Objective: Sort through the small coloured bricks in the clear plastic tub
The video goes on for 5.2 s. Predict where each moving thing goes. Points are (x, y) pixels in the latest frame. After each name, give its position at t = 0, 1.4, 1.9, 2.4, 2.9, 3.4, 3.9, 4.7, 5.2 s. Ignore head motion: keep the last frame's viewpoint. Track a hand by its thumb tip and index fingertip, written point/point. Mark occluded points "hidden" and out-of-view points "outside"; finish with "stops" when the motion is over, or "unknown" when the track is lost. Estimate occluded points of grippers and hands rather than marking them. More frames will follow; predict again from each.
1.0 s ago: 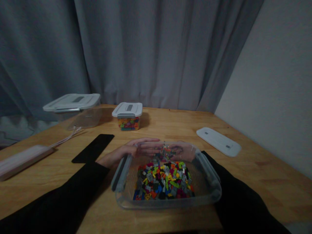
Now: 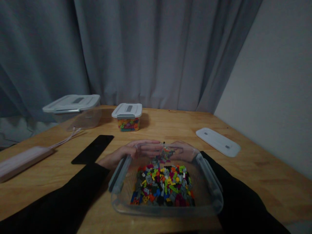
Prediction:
right hand: (170, 160)/(167, 150) (171, 153)/(168, 150) (171, 154)/(168, 152) (170, 154)/(166, 152) (174, 145)/(173, 142) (178, 140)/(179, 136) (185, 143)/(182, 135) (176, 163)/(173, 150) (171, 156)/(170, 152)

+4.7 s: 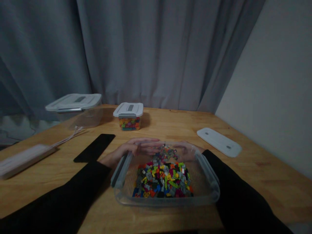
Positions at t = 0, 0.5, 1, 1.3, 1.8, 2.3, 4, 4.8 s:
right hand: (177, 162)/(173, 149) (171, 155)/(171, 151) (171, 152)/(171, 151) (172, 151)/(171, 149) (172, 151)/(172, 150) (173, 152)/(173, 150) (172, 151)/(174, 151) (185, 136)/(185, 132)

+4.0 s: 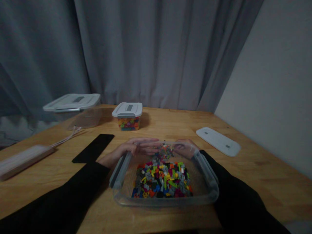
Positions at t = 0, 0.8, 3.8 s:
left hand: (136, 157)/(159, 142) (135, 157)/(157, 142) (148, 140)/(148, 138)
right hand: (172, 151)/(173, 150) (184, 136)/(184, 132) (184, 153)/(170, 148)

